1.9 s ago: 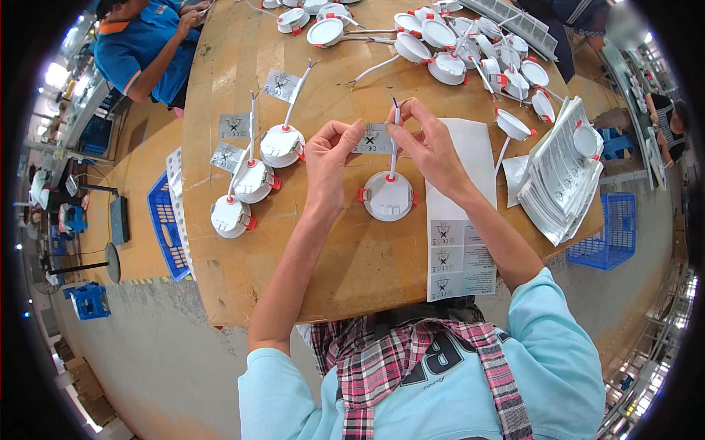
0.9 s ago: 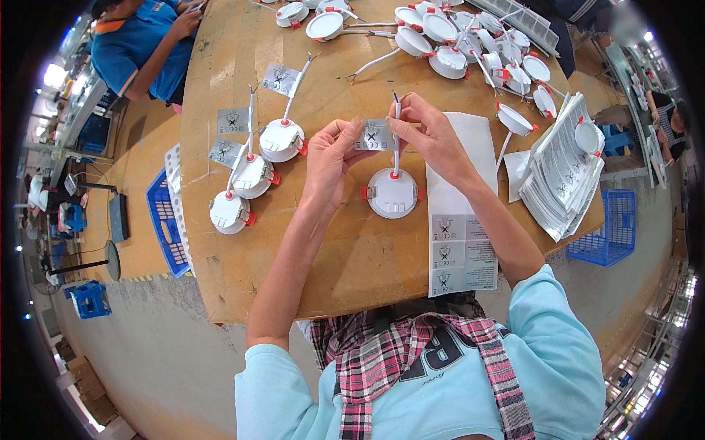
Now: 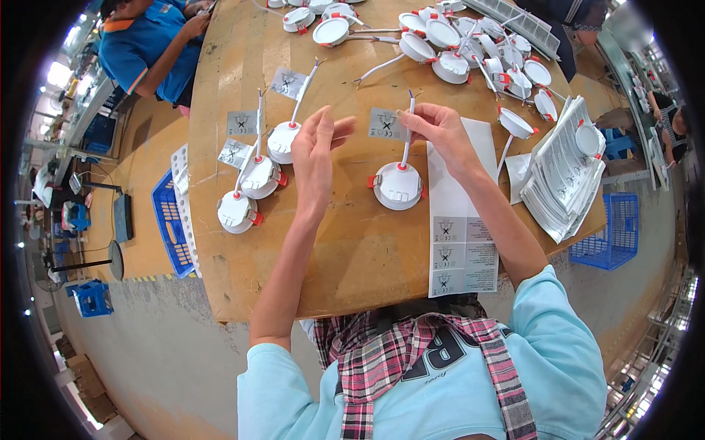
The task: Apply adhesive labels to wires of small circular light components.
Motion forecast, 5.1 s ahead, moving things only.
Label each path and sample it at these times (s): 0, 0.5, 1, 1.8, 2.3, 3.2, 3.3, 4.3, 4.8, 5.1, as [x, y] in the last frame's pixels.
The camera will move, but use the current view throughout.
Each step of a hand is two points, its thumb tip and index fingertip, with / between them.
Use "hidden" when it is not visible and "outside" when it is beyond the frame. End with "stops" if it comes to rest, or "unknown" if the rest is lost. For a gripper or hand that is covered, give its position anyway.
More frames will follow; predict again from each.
white round downlight with red clips and wire: [398, 186] [375, 165] [321, 139] stops
white round downlight with red clips and wire: [451, 67] [451, 67] [451, 67] [453, 73] [390, 157] [388, 191] [390, 196] [366, 175] stops
silver printed adhesive label: [387, 124] [360, 105] [301, 86] stops
silver printed adhesive label: [462, 229] [462, 229] [462, 229] [462, 229] [462, 229] [462, 229] [462, 229] [462, 229] [461, 212] [460, 198]
white label backing sheet: [463, 207] [463, 207] [463, 207] [463, 207] [463, 207] [463, 207] [463, 207] [463, 207] [462, 195] [454, 181]
left hand: [341, 119]/[341, 115] [382, 185]/[385, 159] [401, 142]/[409, 114] [440, 60]/[436, 55] [369, 156]/[364, 144] [387, 211]/[398, 195] [388, 215]/[399, 199] [408, 234]/[404, 202] [432, 187]/[429, 190] [424, 172]/[425, 175]
right hand: [399, 119]/[397, 127] [420, 95]/[412, 94] [471, 77]/[470, 73] [497, 65]/[490, 58] [410, 101]/[395, 115] [398, 110]/[384, 127] [406, 104]/[391, 115] [455, 143]/[451, 128] [451, 200]/[454, 181] [445, 196]/[449, 182]

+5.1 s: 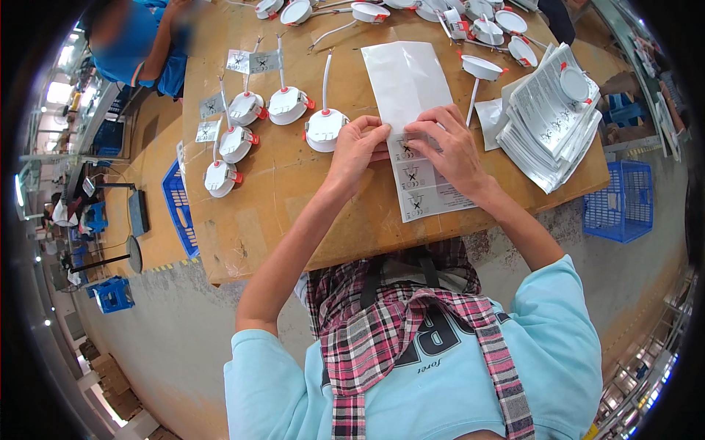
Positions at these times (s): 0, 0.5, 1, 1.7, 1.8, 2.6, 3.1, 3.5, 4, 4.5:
silver printed adhesive label: [427, 146] [422, 152] [422, 146] [552, 98] [538, 107] [369, 132] [328, 116] [322, 110] [325, 102] [327, 97]
white label backing sheet: [420, 129] [418, 132] [420, 124] [430, 134] [432, 138] stops
left hand: [388, 123]/[392, 128] [394, 133]/[393, 129] [393, 127]/[391, 125] [396, 137]/[383, 121] [410, 145]/[382, 119] [356, 131]/[351, 124] [315, 118]/[320, 122] [279, 112]/[298, 104] [308, 100]/[309, 105] [308, 98]/[310, 97]
right hand: [414, 146]/[415, 130] [415, 150]/[420, 142] [415, 146]/[418, 134] [562, 88]/[558, 80] [553, 77]/[547, 69] [359, 112]/[349, 93] [362, 107]/[369, 109] [355, 102]/[361, 104] [351, 96]/[355, 98] [352, 91]/[355, 93]

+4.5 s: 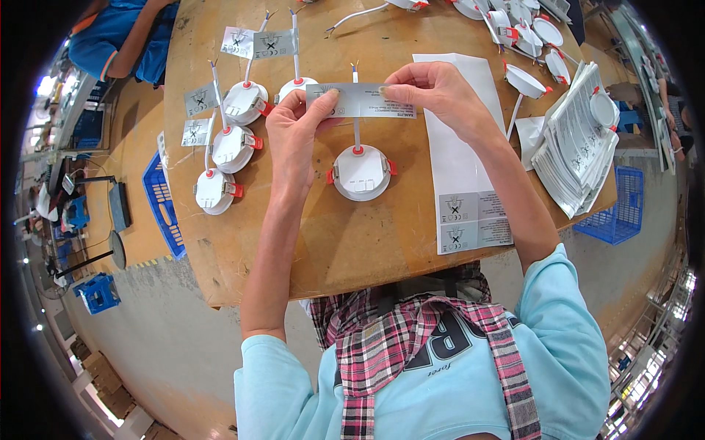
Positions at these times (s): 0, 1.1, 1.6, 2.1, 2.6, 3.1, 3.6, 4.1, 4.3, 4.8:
white round downlight with red clips and wire: [361, 173] [361, 173] [359, 167] [359, 168] [374, 164] [377, 168] [383, 177] [385, 192] [389, 188] [391, 180]
silver printed adhesive label: [361, 100] [359, 101] [354, 101] [364, 98] [376, 96] [382, 99] [385, 106] [382, 134] [379, 133] [380, 120]
left hand: [329, 95]/[329, 94] [329, 97]/[329, 91] [326, 94]/[328, 92] [331, 93]/[341, 94] [378, 159]/[358, 131] [379, 166]/[366, 144] [379, 169]/[368, 149] [385, 111]/[403, 91] [403, 112]/[431, 98] [380, 111]/[390, 106]
right hand: [387, 92]/[385, 93] [386, 92]/[385, 91] [402, 70]/[399, 76] [359, 74]/[375, 92] [369, 87]/[384, 92] [377, 86]/[389, 88] [378, 89]/[390, 94] [387, 123]/[396, 116] [394, 121]/[403, 114] [397, 116]/[410, 101]

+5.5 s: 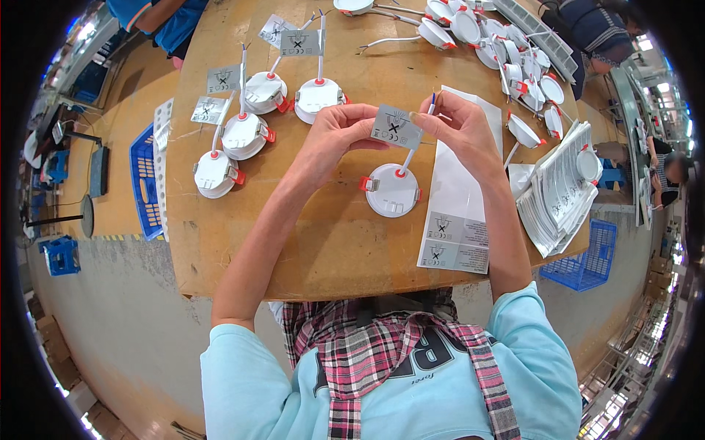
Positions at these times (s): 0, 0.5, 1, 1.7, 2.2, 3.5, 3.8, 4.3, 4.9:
left hand: [378, 120]/[390, 117] [376, 120]/[391, 113] [371, 111]/[386, 109] [377, 111]/[378, 118] [370, 112]/[372, 121] [368, 117]/[373, 129] stops
right hand: [417, 119]/[420, 122] [417, 117]/[420, 120] [417, 116]/[421, 120] [406, 127]/[409, 116] [405, 125]/[410, 110] [405, 119]/[408, 122] stops

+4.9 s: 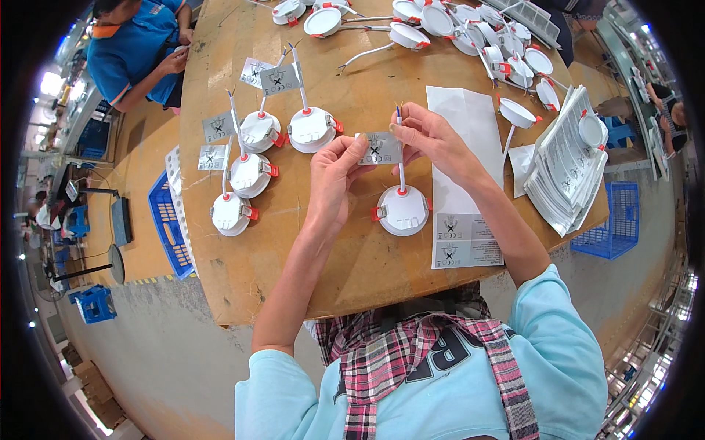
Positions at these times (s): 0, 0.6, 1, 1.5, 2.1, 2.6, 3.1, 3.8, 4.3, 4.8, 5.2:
white round downlight with red clips and wire: [402, 210] [407, 202] [406, 204] [405, 208] [407, 209] [395, 205] [377, 193] [375, 200] [390, 183] [386, 178] [396, 184]
silver printed adhesive label: [379, 148] [385, 148] [381, 147] [380, 150] [381, 150] [374, 145] [375, 118] [397, 133] [367, 129] [369, 137] [378, 144]
left hand: [359, 138]/[368, 146] [362, 138]/[371, 150] [360, 138]/[367, 150] [361, 140]/[366, 152] [360, 138]/[370, 152] [352, 136]/[363, 145] [384, 149]/[384, 155] [385, 149]/[394, 158] [390, 156]/[381, 147] [367, 145]/[363, 140] [384, 147]/[377, 144]
right hand: [397, 125]/[396, 132] [398, 122]/[398, 128] [396, 123]/[396, 129] [390, 130]/[393, 134] [392, 127]/[394, 133] [396, 120]/[389, 128] [398, 122]/[393, 107] [403, 113]/[405, 86] [392, 129]/[391, 126] [391, 132]/[391, 130] [402, 119]/[403, 119]

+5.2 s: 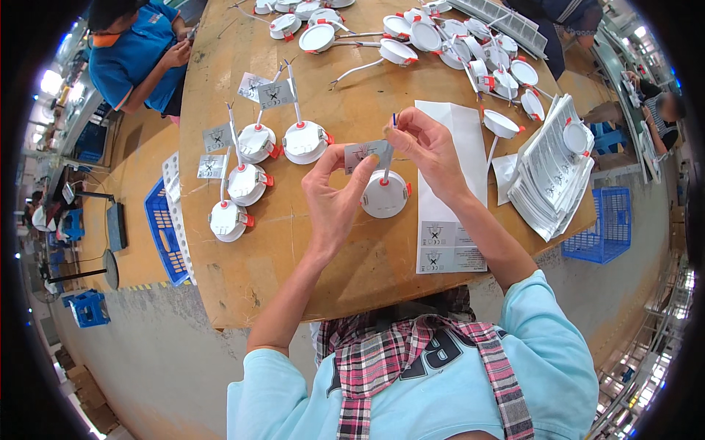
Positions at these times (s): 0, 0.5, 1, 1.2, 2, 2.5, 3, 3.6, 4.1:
white round downlight with red clips and wire: [383, 194] [384, 209] [388, 210] [387, 208] [393, 205] [374, 202] [360, 210] [379, 200] [375, 207]
silver printed adhesive label: [367, 156] [366, 160] [365, 165] [365, 164] [371, 150] [375, 132] [391, 147] [357, 144] [360, 147]
left hand: [372, 159]/[366, 156] [369, 151]/[368, 155] [364, 153]/[363, 156] [364, 152]/[363, 156] [355, 144]/[360, 141] [375, 156]/[382, 159] [367, 160]/[379, 163] [356, 147]/[359, 141] [351, 145]/[355, 143]
right hand: [389, 133]/[390, 133] [383, 135]/[385, 140] [381, 136]/[386, 144] [383, 135]/[385, 143] [383, 145]/[381, 147] [395, 122]/[387, 131] [399, 114]/[390, 117] [379, 138]/[376, 141] [375, 143]/[371, 143]

